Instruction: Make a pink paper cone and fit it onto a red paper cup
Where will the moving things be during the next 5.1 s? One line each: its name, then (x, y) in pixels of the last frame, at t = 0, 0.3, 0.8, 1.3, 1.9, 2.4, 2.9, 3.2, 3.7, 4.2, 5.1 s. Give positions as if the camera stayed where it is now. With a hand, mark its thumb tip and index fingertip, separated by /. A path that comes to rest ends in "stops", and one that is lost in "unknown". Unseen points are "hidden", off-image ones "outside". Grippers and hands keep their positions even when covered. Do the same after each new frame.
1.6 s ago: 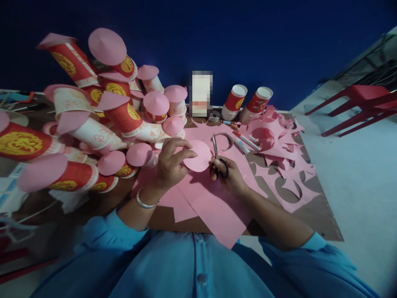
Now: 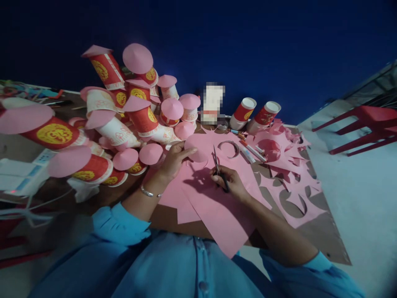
pink paper circle: (198, 148) (199, 149) (199, 153) (199, 153) (193, 145) (199, 147) (200, 149) (205, 151) (201, 163) (223, 163) (193, 167)
black-handled scissors: (217, 167) (213, 172) (211, 175) (211, 174) (213, 173) (220, 163) (228, 174) (232, 172) (232, 175) (243, 175) (243, 175)
pink paper sheet: (223, 211) (223, 211) (223, 211) (223, 211) (223, 211) (223, 211) (223, 211) (223, 211) (223, 211) (223, 211) (239, 204)
left hand: (198, 149)/(197, 149) (199, 150)/(198, 149) (200, 156)/(199, 154) (199, 154)/(198, 153) (195, 148)/(194, 146) (199, 151)/(196, 150) (202, 153)/(199, 148) (208, 159)/(199, 153) (202, 174)/(197, 167) (224, 176)/(221, 170) (194, 173)/(193, 169)
right hand: (210, 177)/(212, 176) (206, 186)/(210, 182) (205, 187)/(208, 185) (206, 186)/(210, 186) (206, 179)/(212, 178) (225, 167)/(224, 163) (232, 177)/(232, 169) (234, 176)/(235, 167) (234, 175)/(233, 170) (230, 179)/(231, 172) (240, 193)/(236, 179)

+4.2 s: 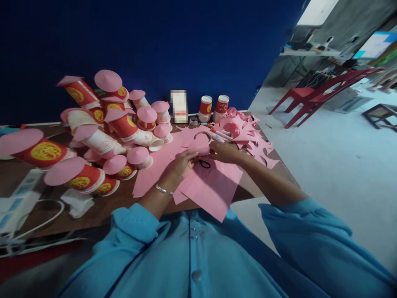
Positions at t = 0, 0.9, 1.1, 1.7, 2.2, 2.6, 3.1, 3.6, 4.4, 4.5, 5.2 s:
pink paper circle: (198, 147) (176, 156) (178, 159) (181, 165) (182, 165) (183, 162) (184, 165) stops
white and blue glue stick: (216, 137) (216, 137) (216, 137) (216, 137) (216, 137) (215, 133) (190, 140) (188, 141) (200, 132) (199, 134) (188, 143)
translucent glue stick cap: hidden hidden hidden hidden hidden (211, 131) (181, 138) (180, 140) hidden hidden hidden
pink paper sheet: (212, 185) (220, 175) (224, 168) (229, 166) stops
left hand: (200, 154)/(197, 151) (177, 158)/(177, 158) (179, 162)/(175, 161) (180, 168)/(175, 160) (180, 166)/(177, 162) (178, 157)/(176, 150) (188, 137)/(184, 143) (187, 141)/(185, 144) (178, 135)/(178, 138) (183, 139)/(182, 139) (190, 144)/(188, 143)
right hand: (208, 158)/(208, 154) (218, 167)/(213, 158) (220, 165)/(213, 156) (201, 154)/(199, 155) (220, 144)/(220, 143) (215, 135)/(215, 134) (192, 142)/(192, 141) (192, 143)/(193, 150) (200, 136)/(198, 135) (200, 137)/(198, 134) (194, 140)/(194, 147)

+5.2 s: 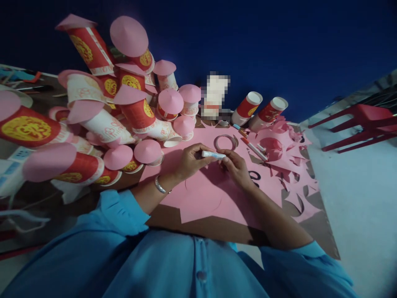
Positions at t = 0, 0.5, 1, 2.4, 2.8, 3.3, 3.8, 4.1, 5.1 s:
white and blue glue stick: (213, 155) (217, 155) (266, 157) (222, 181) (208, 186) (200, 184) (203, 181) (211, 181) (213, 185)
left hand: (216, 158)/(213, 155) (220, 159)/(214, 150) (201, 172)/(206, 174) (188, 185)/(192, 179) (188, 186)/(186, 187) (185, 187)/(184, 192) (187, 187)/(188, 187) (187, 187)/(191, 184) (187, 186)/(190, 184)
right hand: (223, 155)/(218, 159) (222, 156)/(220, 153) (263, 152)/(264, 146) (218, 176)/(224, 174) (206, 184)/(207, 184) (196, 185)/(198, 184) (201, 181)/(202, 180) (209, 179)/(210, 180) (210, 181)/(212, 182)

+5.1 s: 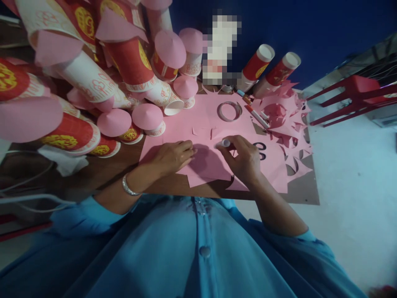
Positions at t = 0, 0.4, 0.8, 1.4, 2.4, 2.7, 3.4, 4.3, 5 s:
white and blue glue stick: (224, 144) (206, 147) (221, 142) (210, 144) (223, 122) (221, 128) (217, 127) (211, 129) (208, 132)
left hand: (191, 155)/(193, 153) (190, 155)/(188, 157) (192, 155)/(193, 153) (190, 155)/(189, 157) (225, 144)/(216, 127) (232, 136)/(221, 127) (231, 132)/(209, 132) (207, 127)/(211, 123) (216, 133)/(209, 130)
right hand: (217, 145)/(219, 146) (202, 148)/(204, 149) (217, 142)/(218, 143) (207, 146)/(208, 147) (242, 123)/(231, 121) (235, 127)/(224, 128) (228, 136)/(225, 130) (234, 142)/(233, 142) (239, 134)/(237, 127)

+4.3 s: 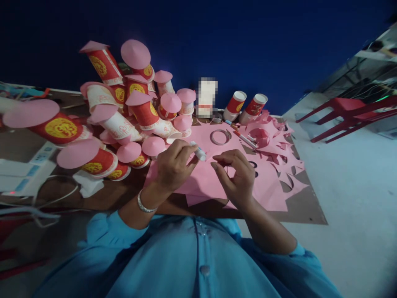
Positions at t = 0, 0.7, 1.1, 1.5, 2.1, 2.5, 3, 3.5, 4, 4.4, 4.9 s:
white and blue glue stick: (199, 153) (198, 155) (203, 155) (204, 156) (216, 160) (209, 162) (209, 165) (211, 164) (208, 166) (226, 150) (241, 147)
translucent glue stick cap: hidden hidden hidden hidden hidden (190, 157) (193, 159) (195, 160) (197, 162) (217, 147) (233, 144)
left hand: (197, 152)/(199, 149) (204, 156)/(198, 154) (212, 159)/(198, 160) (211, 157)/(199, 159) (190, 147)/(194, 146) (185, 145)/(191, 167) (191, 148)/(187, 170) (194, 147)/(189, 170) (194, 153)/(194, 170) (201, 160)/(198, 156) (190, 178)/(194, 158)
right hand: (215, 161)/(213, 162) (223, 156)/(221, 150) (211, 162)/(208, 160) (211, 166)/(217, 163) (222, 166)/(219, 160) (218, 167)/(213, 162) (218, 169)/(212, 164) (220, 169)/(215, 163) (216, 170)/(211, 166) (231, 155)/(229, 151) (243, 152)/(240, 143)

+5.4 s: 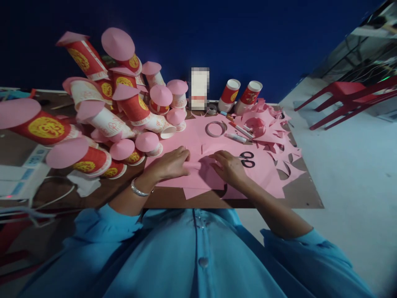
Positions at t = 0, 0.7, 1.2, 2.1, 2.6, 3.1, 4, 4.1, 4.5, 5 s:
pink paper circle: (198, 161) (195, 132) (192, 129) (191, 134) (194, 142) (195, 145) (195, 147) stops
left hand: (187, 171)/(187, 163) (194, 144)/(188, 135) (185, 127)/(181, 134) (188, 133)/(184, 140) (195, 141)/(189, 146) (197, 142)/(193, 147) (202, 147)/(197, 153) (202, 150)/(197, 154) (201, 152)/(197, 156) (200, 153)/(194, 156)
right hand: (212, 163)/(208, 158) (205, 145)/(209, 147) (201, 135)/(203, 138) (203, 141)/(203, 144) (201, 141)/(202, 144) (199, 143)/(202, 145) (199, 143)/(203, 135) (199, 143)/(202, 136) (198, 145)/(200, 138) (198, 145)/(199, 139)

